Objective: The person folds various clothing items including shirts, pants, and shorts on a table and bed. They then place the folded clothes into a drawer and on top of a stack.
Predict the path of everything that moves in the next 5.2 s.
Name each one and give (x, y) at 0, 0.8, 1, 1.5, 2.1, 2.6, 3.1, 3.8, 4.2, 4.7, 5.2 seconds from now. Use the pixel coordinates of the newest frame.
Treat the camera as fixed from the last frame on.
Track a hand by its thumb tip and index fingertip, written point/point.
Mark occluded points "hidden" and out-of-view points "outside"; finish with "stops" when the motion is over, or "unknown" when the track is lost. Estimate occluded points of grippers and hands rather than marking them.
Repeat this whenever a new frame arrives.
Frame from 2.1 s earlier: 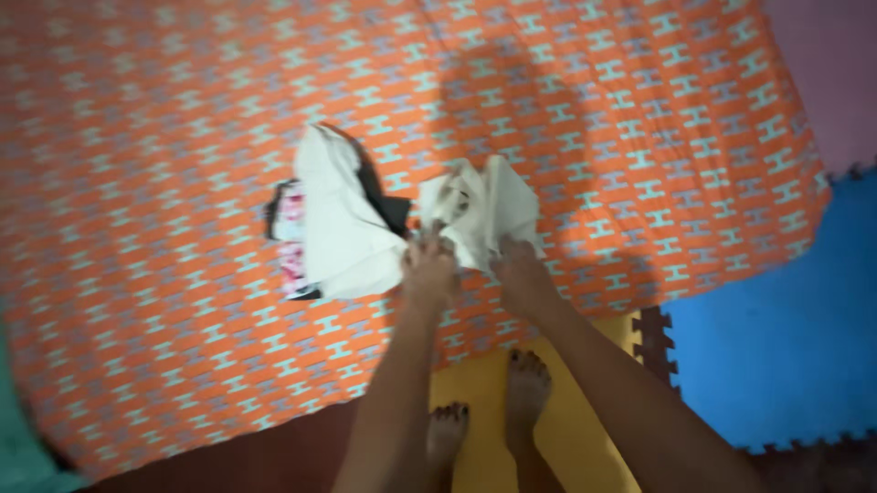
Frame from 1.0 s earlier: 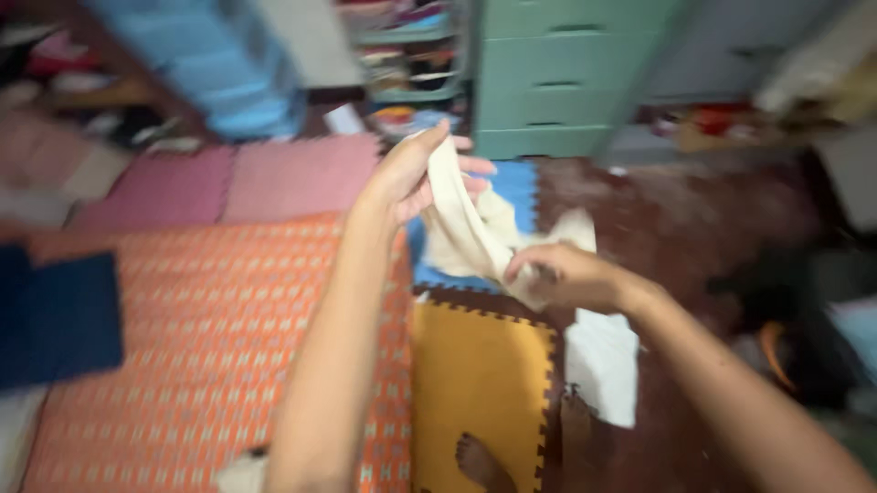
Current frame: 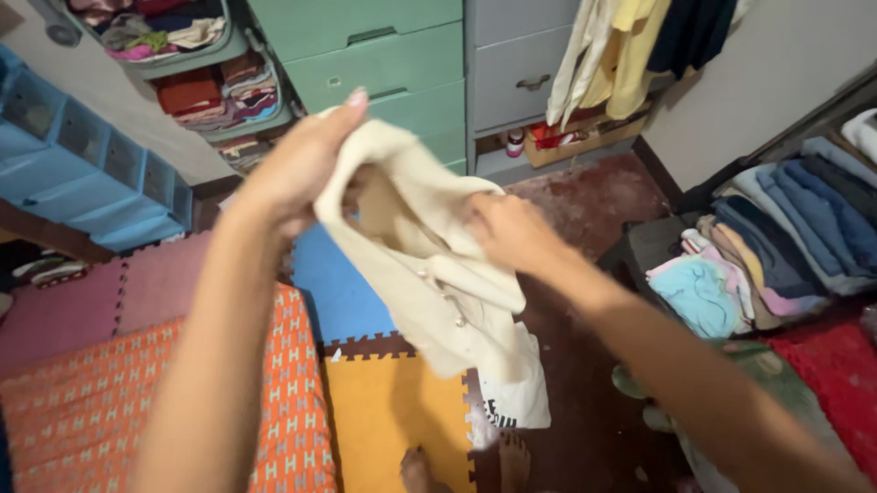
cream buttoned top: (428, 253) (418, 154) (414, 153) (463, 223) (538, 160) (626, 241) (704, 198) (632, 222) (640, 250) (654, 261) (663, 300)
small stack of light blue and pink clothes: (702, 293) (702, 293) (702, 293) (702, 293) (702, 293) (702, 293) (702, 293) (691, 317) (729, 325) (693, 299) (689, 287)
left hand: (369, 88)/(390, 140) (238, 27)/(265, 66) outside/(254, 20) (486, 151)/(499, 125) (379, 18)/(504, 38) (624, 184)/(640, 190) (659, 190)/(673, 230) (630, 202)/(635, 209) (637, 229)/(641, 234) (671, 270)/(675, 269) (680, 285)/(704, 274)
right hand: (477, 227)/(469, 213) (582, 57)/(593, 46) (588, 74)/(588, 69) (482, 76)/(510, 92) outside (643, 196)/(644, 161) (730, 199)/(740, 198) (694, 308)/(686, 315) (748, 298)/(754, 307) (705, 287)/(703, 291) (675, 318)/(671, 319)

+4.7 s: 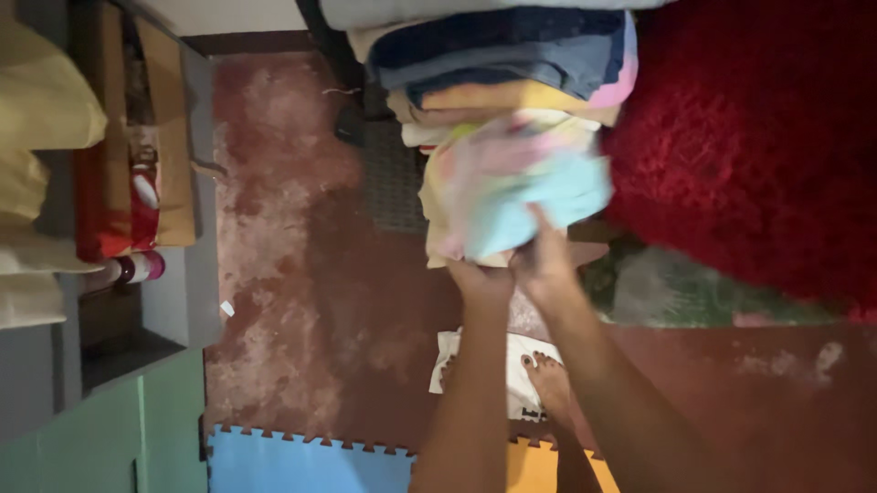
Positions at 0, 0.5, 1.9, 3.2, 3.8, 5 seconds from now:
cream buttoned top: (445, 226) (517, 277) stops
small stack of light blue and pink clothes: (523, 185) (512, 192) hidden hidden hidden (498, 228)
left hand: (486, 236)/(477, 211) (515, 230)/(513, 185) unknown
right hand: (536, 197)/(532, 189) (565, 260)/(557, 256) unknown

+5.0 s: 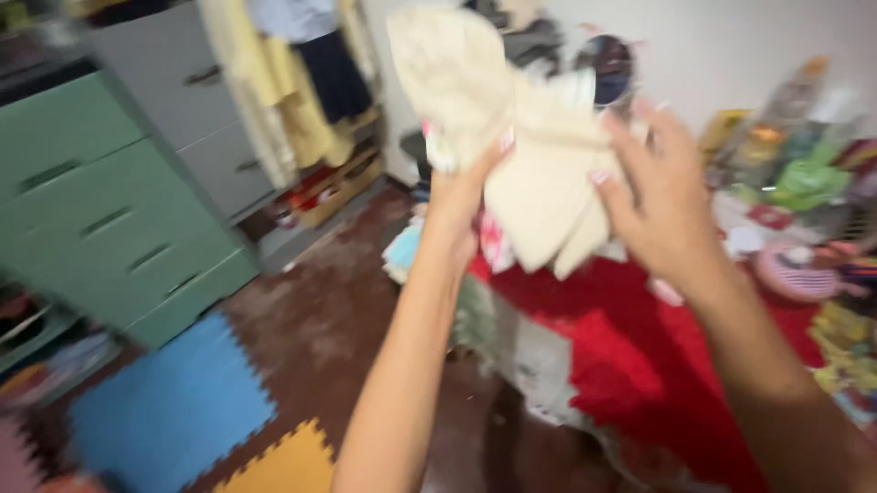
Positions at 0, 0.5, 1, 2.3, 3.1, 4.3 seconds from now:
bundle of folded cream, floral and black clothes: (514, 151) (572, 173) (573, 134) (560, 130) (568, 128) hidden
left hand: (510, 143)/(481, 109) (575, 171)/(544, 161) (535, 138)/(518, 139) (496, 162)/(488, 158) (245, 230)/(101, 200) unknown
right hand: (597, 180)/(608, 122) (683, 139)/(689, 112) (540, 119)/(530, 103) (525, 176)/(510, 138) (287, 211)/(233, 105) unknown

